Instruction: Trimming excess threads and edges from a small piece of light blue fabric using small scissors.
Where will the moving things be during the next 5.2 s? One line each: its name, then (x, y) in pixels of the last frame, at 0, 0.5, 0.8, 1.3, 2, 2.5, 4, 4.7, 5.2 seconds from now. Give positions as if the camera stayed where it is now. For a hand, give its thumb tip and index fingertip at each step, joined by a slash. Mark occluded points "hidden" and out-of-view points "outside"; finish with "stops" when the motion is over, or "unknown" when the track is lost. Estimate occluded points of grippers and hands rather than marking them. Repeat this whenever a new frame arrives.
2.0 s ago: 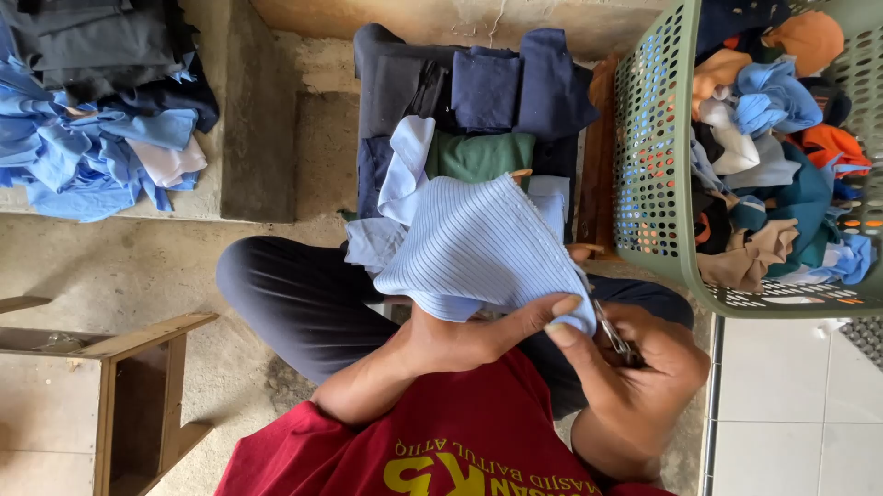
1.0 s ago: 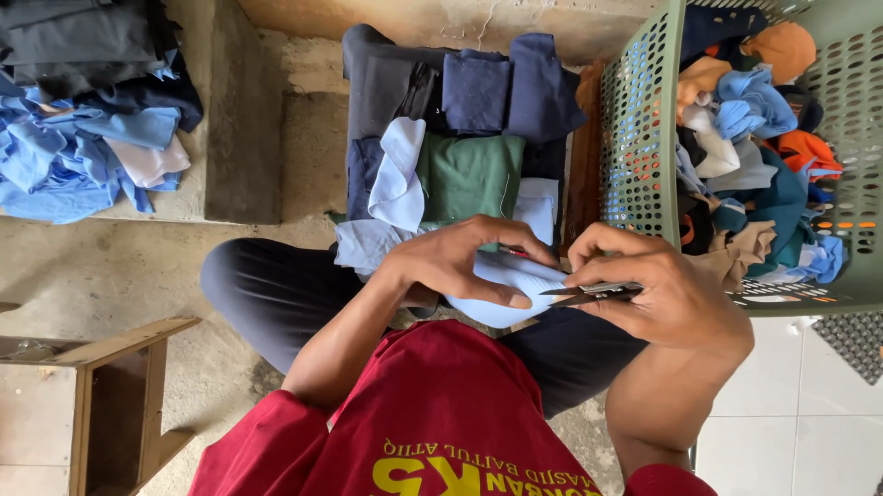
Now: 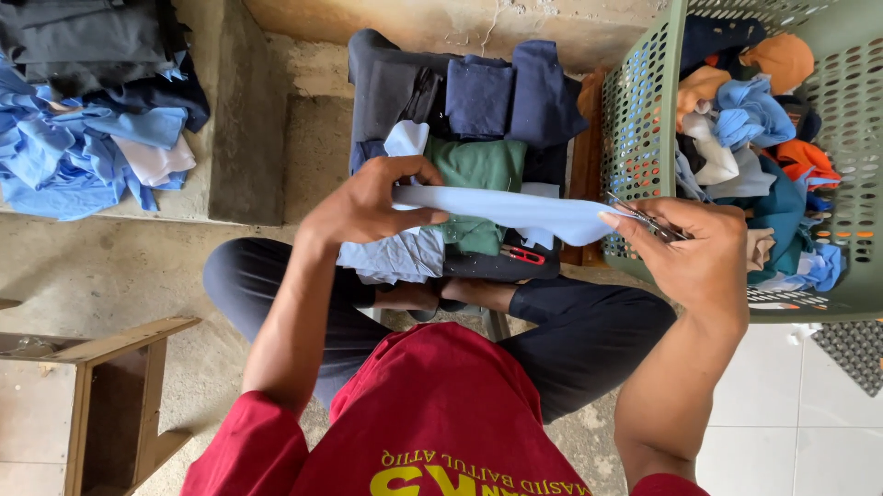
light blue striped fabric piece: (513, 212) (496, 193) (506, 175) (510, 181) (499, 224) (516, 237) (506, 270) stops
small metal scissors: (651, 222) (667, 211) (682, 217) (708, 224) (616, 209) (596, 233) (597, 347) (596, 320) (602, 325)
left hand: (442, 220)/(442, 196) (412, 183)/(415, 171) (399, 161)/(400, 133) (384, 168)/(385, 170) (428, 162)/(430, 171) (445, 198)/(536, 255) (567, 321)/(589, 255) (573, 295)/(587, 260) (584, 301)/(554, 305)
right hand: (612, 219)/(627, 205) (626, 207)/(641, 198) (643, 192)/(652, 204) (666, 179)/(672, 202) (569, 224)/(583, 223) (547, 244)/(567, 207) (610, 354)/(597, 388) (606, 333)/(587, 376) (603, 335)/(582, 379)

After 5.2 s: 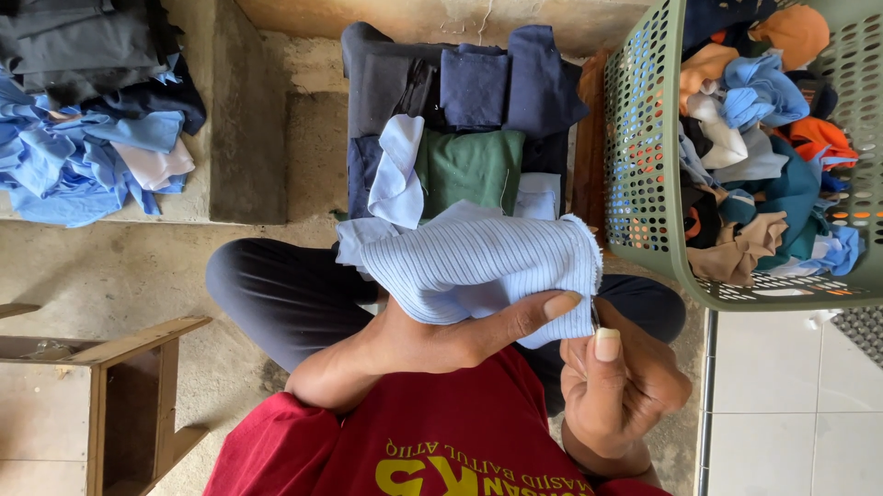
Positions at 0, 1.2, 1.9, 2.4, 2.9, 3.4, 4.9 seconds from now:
light blue striped fabric piece: (486, 262) (495, 276) (497, 278) (500, 281) (503, 282) (501, 282) (511, 295)
small metal scissors: (596, 320) (611, 327) (614, 328) (613, 331) (616, 332) (615, 333) (622, 338)
left hand: (569, 297)/(540, 302) (544, 338)/(582, 299) (542, 313)/(569, 300) (589, 328)/(562, 327) (597, 327)/(561, 330) (590, 330)/(590, 303) (602, 348)/(579, 352)
right hand: (595, 331)/(576, 375) (613, 338)/(599, 391) (618, 339)/(603, 393) (614, 345)/(608, 397) (620, 348)/(619, 400) (615, 342)/(608, 400) (627, 353)/(618, 398)

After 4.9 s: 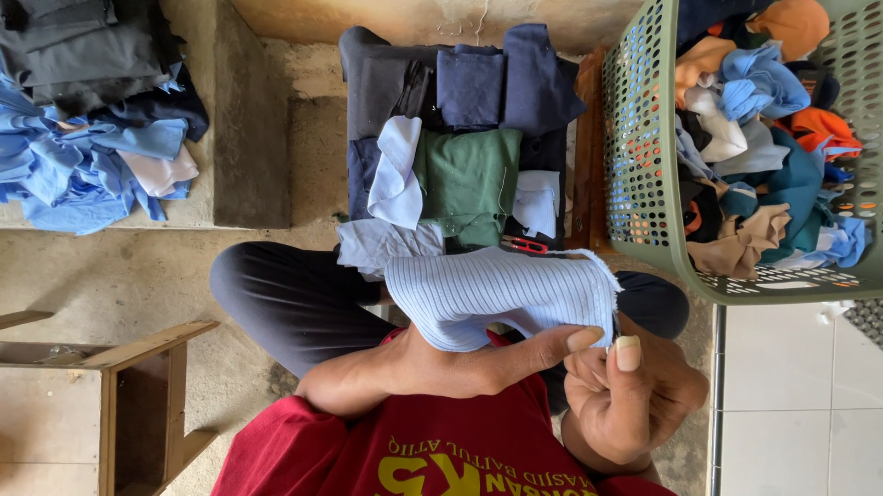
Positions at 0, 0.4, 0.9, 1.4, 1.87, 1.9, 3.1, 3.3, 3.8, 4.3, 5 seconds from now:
light blue striped fabric piece: (502, 289) (503, 290) (503, 290) (500, 285) (499, 288) (496, 285) (488, 260) (484, 260) (479, 260) (482, 268) (488, 273)
small metal scissors: (617, 331) (618, 332) (619, 331) (663, 335) (691, 297) (696, 294) (621, 338) (619, 333) (582, 332) (587, 326) (594, 327)
left hand: (592, 339)/(571, 345) (581, 347)/(567, 341) (585, 346)/(577, 345) (586, 337)/(538, 329) (563, 333)/(574, 302) (560, 333)/(564, 308) (548, 298)/(532, 289) (548, 293)/(531, 298) (553, 299)/(559, 293) (560, 308)/(538, 328) (570, 320)/(574, 309)
right hand: (620, 345)/(614, 392) (621, 348)/(620, 378) (623, 344)/(619, 394) (680, 365)/(634, 339) (636, 289)/(623, 302) (642, 282)/(626, 297) (565, 309)/(576, 321) (615, 345)/(601, 332) (602, 340)/(593, 377) (604, 332)/(591, 380) (605, 333)/(584, 381)

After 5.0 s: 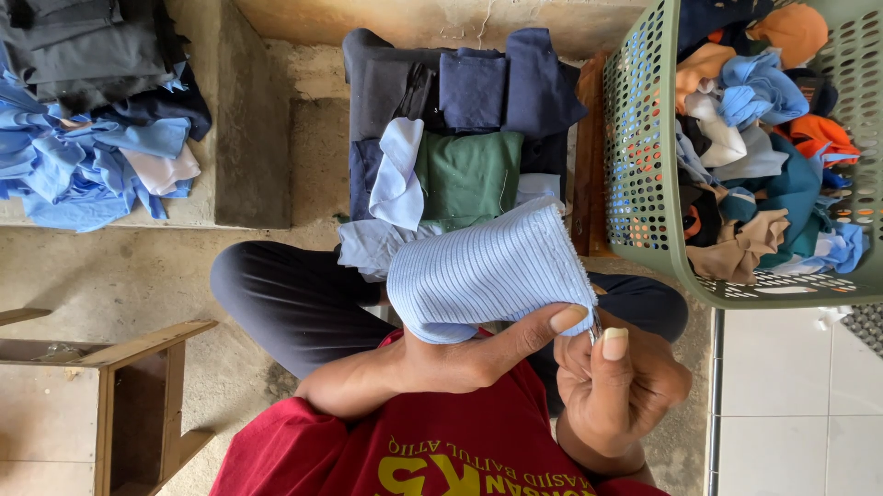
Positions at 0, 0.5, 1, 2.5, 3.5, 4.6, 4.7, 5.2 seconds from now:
light blue striped fabric piece: (491, 273) (495, 275) (496, 279) (502, 286) (502, 285) (508, 290) stops
left hand: (573, 321)/(576, 310) (576, 319)/(573, 321) (576, 325)/(584, 319) (583, 338)/(586, 336) (578, 339)/(582, 333) (580, 338)/(587, 328) (581, 338)/(577, 336) (583, 338)/(590, 327)
right hand: (607, 334)/(585, 382) (608, 335)/(587, 383) (610, 337)/(589, 387) (616, 348)/(591, 393) (622, 353)/(603, 398) (623, 341)/(600, 389) stops

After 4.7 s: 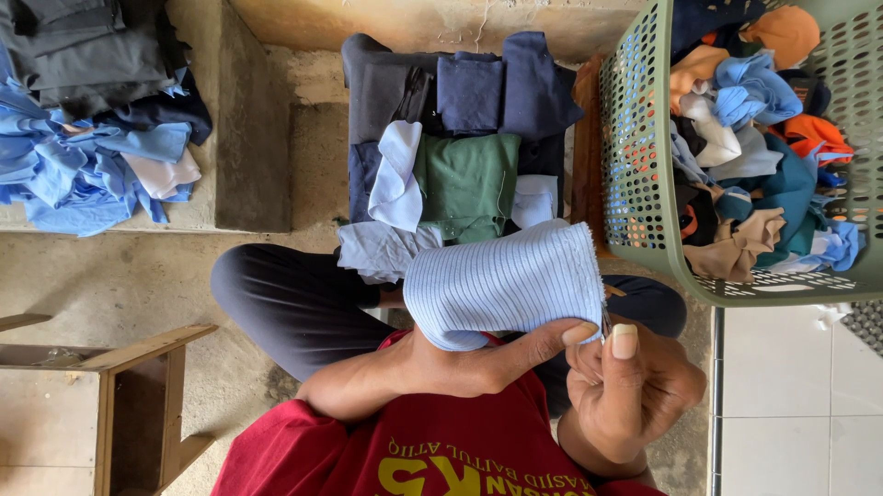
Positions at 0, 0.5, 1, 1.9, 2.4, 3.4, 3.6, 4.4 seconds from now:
light blue striped fabric piece: (505, 284) (505, 284) (504, 282) (475, 254) (488, 259) (494, 262) (498, 264) (504, 270)
left hand: (577, 329)/(573, 328) (579, 329)/(586, 319) (576, 327)/(595, 296) (555, 298)/(517, 309) (567, 302)/(533, 321) (563, 318)/(574, 298) (571, 312)/(572, 311) (581, 316)/(574, 337)
right hand: (619, 333)/(596, 381) (619, 331)/(595, 381) (612, 349)/(594, 351) (612, 348)/(579, 324) (610, 337)/(599, 372) (612, 328)/(591, 369) (614, 327)/(594, 367) (620, 329)/(590, 368)

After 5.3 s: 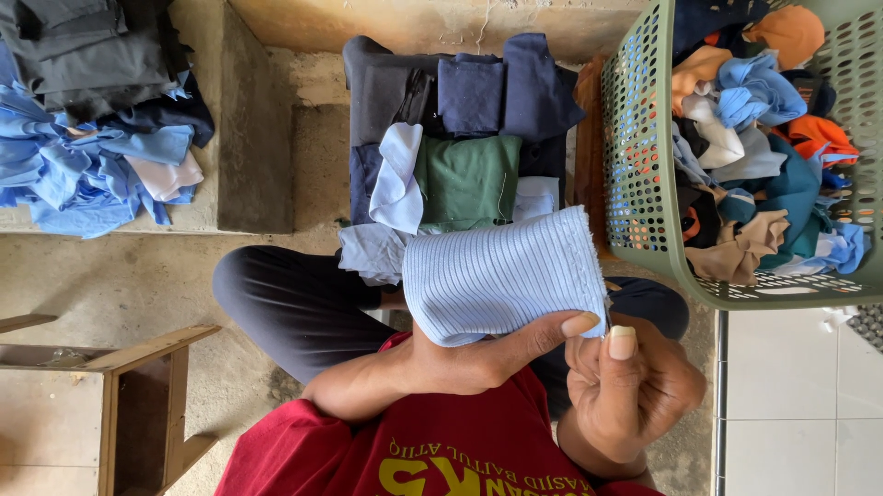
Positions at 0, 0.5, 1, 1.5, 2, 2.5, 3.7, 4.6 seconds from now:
light blue striped fabric piece: (506, 276) (510, 279) (513, 282) (514, 283) (513, 284) (511, 281) (485, 262) (498, 267)
left hand: (579, 321)/(557, 335) (582, 327)/(590, 336) (585, 328)/(577, 339) (586, 329)/(580, 341) (583, 332)/(597, 336) (582, 330)/(581, 338) (558, 305)/(559, 299) (571, 308)/(557, 321)

